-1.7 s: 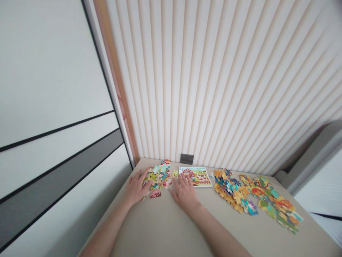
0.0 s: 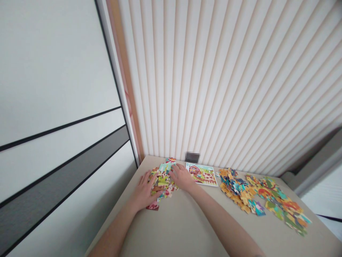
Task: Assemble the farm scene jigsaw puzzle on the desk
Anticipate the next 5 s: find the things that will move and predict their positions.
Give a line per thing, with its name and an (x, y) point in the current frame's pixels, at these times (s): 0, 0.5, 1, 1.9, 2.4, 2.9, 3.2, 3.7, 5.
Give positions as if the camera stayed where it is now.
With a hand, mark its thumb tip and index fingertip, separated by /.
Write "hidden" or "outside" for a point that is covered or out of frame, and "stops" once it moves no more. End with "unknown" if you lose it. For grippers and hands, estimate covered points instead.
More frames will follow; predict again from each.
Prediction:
pile of green, pink and teal farm puzzle pieces: (162, 183) (159, 190) (163, 199) (160, 187) stops
pile of orange and blue puzzle pieces: (239, 191) (239, 191) (239, 191) (243, 189) (239, 189) (238, 191) (239, 192) (239, 192) (246, 196)
left hand: (160, 191)/(158, 174) (160, 195)/(159, 175) (163, 200)/(166, 182) (257, 206)/(256, 189) (260, 206)/(257, 192) (237, 179)/(232, 170) (235, 181)/(231, 172) (238, 182)/(237, 175) (246, 184)/(246, 174)
right hand: (170, 172)/(171, 166) (158, 182)/(161, 170) (164, 194)/(167, 176) (254, 191)/(249, 182) (260, 191)/(253, 183) (264, 192)/(257, 183) (260, 193)/(255, 182) (244, 199)/(246, 186) (259, 205)/(257, 191)

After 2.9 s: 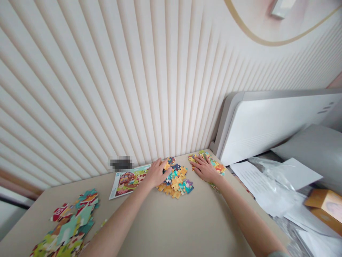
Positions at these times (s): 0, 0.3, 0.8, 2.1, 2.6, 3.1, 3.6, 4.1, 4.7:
pile of green, pink and teal farm puzzle pieces: (67, 230) (67, 230) (67, 230) (67, 230) (67, 230) (67, 230) (67, 230) (67, 230) (76, 241)
pile of orange and blue puzzle pieces: (174, 178) (175, 179) (175, 179) (178, 181) (181, 180) (182, 179) (178, 171) (175, 178) (175, 178)
red barn window puzzle piece: (60, 213) (60, 213) (60, 213) (60, 213) (60, 213) (60, 213) (60, 213) (60, 213) (71, 219)
left hand: (170, 168)/(168, 159) (171, 169)/(169, 162) (173, 170)/(173, 162) (177, 170)/(178, 159) (185, 190)/(183, 173) (184, 187)/(182, 171) (179, 180)/(178, 166) (125, 215)/(130, 192) (70, 231)/(77, 212)
right hand: (194, 168)/(190, 162) (189, 172)/(186, 163) (177, 185)/(180, 170) (185, 186)/(185, 172) (201, 191)/(198, 181) (195, 175)/(192, 167) (178, 189)/(180, 175) (165, 215)/(162, 197) outside/(72, 227)

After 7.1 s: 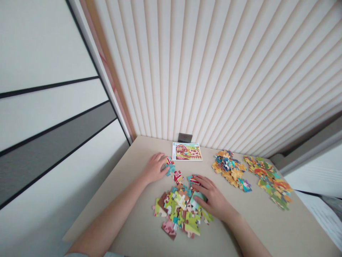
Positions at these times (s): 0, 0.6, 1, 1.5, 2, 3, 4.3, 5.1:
pile of green, pink and teal farm puzzle pieces: (181, 208) (178, 212) (182, 212) (182, 214) (191, 217) (195, 218) stops
red and yellow striped puzzle piece: (169, 161) (170, 162) (169, 165) (169, 166) (167, 167) (168, 169) hidden (169, 170)
teal puzzle piece: (170, 170) (170, 171) (170, 179) stops
left hand: (168, 167)/(170, 158) (167, 169)/(171, 163) (165, 173)/(171, 169) (167, 176)/(171, 169) (163, 169)/(166, 167) (167, 170)/(165, 171) (179, 182)/(183, 169) (168, 172)/(170, 167)
right hand: (197, 200)/(191, 187) (184, 223)/(175, 199) (199, 217)/(191, 201) (181, 214)/(174, 194) (194, 210)/(186, 199) (207, 188)/(205, 180) stops

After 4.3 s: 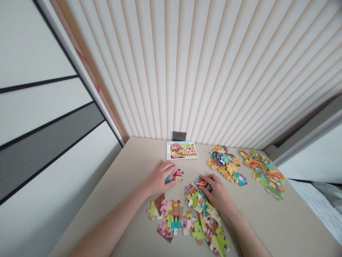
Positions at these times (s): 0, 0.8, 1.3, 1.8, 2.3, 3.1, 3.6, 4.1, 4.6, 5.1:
pile of green, pink and teal farm puzzle pieces: (192, 216) (192, 216) (192, 216) (192, 216) (192, 216) (187, 211) (195, 215) (191, 216) stops
left hand: (175, 181)/(178, 168) (163, 172)/(164, 166) (166, 178)/(166, 169) (163, 181)/(167, 170) (167, 186)/(171, 171) (179, 216)/(184, 193) (185, 223)/(193, 204) (182, 227)/(188, 205) (171, 180)/(172, 167) (164, 182)/(167, 171)
right hand: (201, 185)/(200, 178) (201, 185)/(200, 178) (201, 185)/(200, 178) (201, 184)/(201, 178) (203, 184)/(201, 177) (190, 220)/(179, 201) (222, 216)/(216, 202) (207, 194)/(206, 183) (206, 185)/(200, 172) (184, 180)/(179, 170)

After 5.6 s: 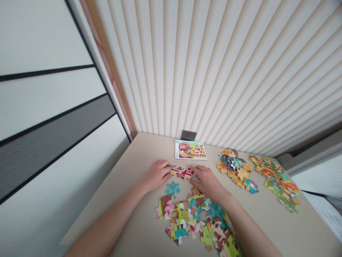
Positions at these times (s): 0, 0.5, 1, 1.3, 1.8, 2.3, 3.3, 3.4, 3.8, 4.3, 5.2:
red barn window puzzle piece: (188, 173) (179, 175) (177, 175) (176, 174) (175, 175) (176, 178) (188, 170) stops
red and pale blue barn roof puzzle piece: hidden hidden (204, 174) (204, 174) (204, 174) (204, 174) hidden hidden hidden (203, 174) (179, 175)
left hand: (173, 174)/(175, 171) (174, 169)/(177, 166) stops
right hand: (191, 180)/(188, 167) (183, 182)/(179, 172) (181, 183)/(178, 179) (180, 183)/(177, 180) (179, 184)/(177, 181) (181, 187)/(178, 183) (193, 176)/(189, 167) (193, 176)/(189, 167) (193, 175)/(189, 165) (210, 180)/(208, 171) (180, 184)/(181, 174)

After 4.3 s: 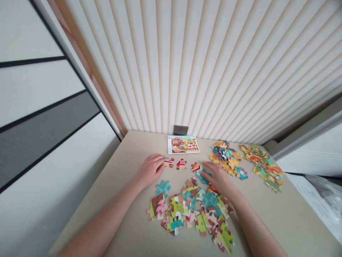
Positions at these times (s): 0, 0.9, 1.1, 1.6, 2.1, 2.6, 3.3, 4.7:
red and pale blue barn roof puzzle piece: (196, 167) (172, 170) (170, 169) (169, 170) (170, 175) (170, 173) (169, 169) (171, 195)
red barn door puzzle piece: (213, 190) (213, 190) (213, 190) (213, 190) (213, 190) (213, 190) (222, 191) (220, 188)
left hand: (163, 165)/(169, 160) (164, 165)/(169, 161) (164, 165)/(169, 161) (164, 165)/(168, 161) (165, 169)/(170, 164) (169, 178)/(172, 170) (166, 169)/(170, 164) (178, 196)/(185, 183)
right hand: (203, 172)/(201, 164) (173, 179)/(174, 168) (170, 176)/(172, 166) (172, 181)/(171, 173) (199, 172)/(196, 168) (231, 193)/(227, 189) (221, 192)/(217, 180) (222, 189)/(220, 178)

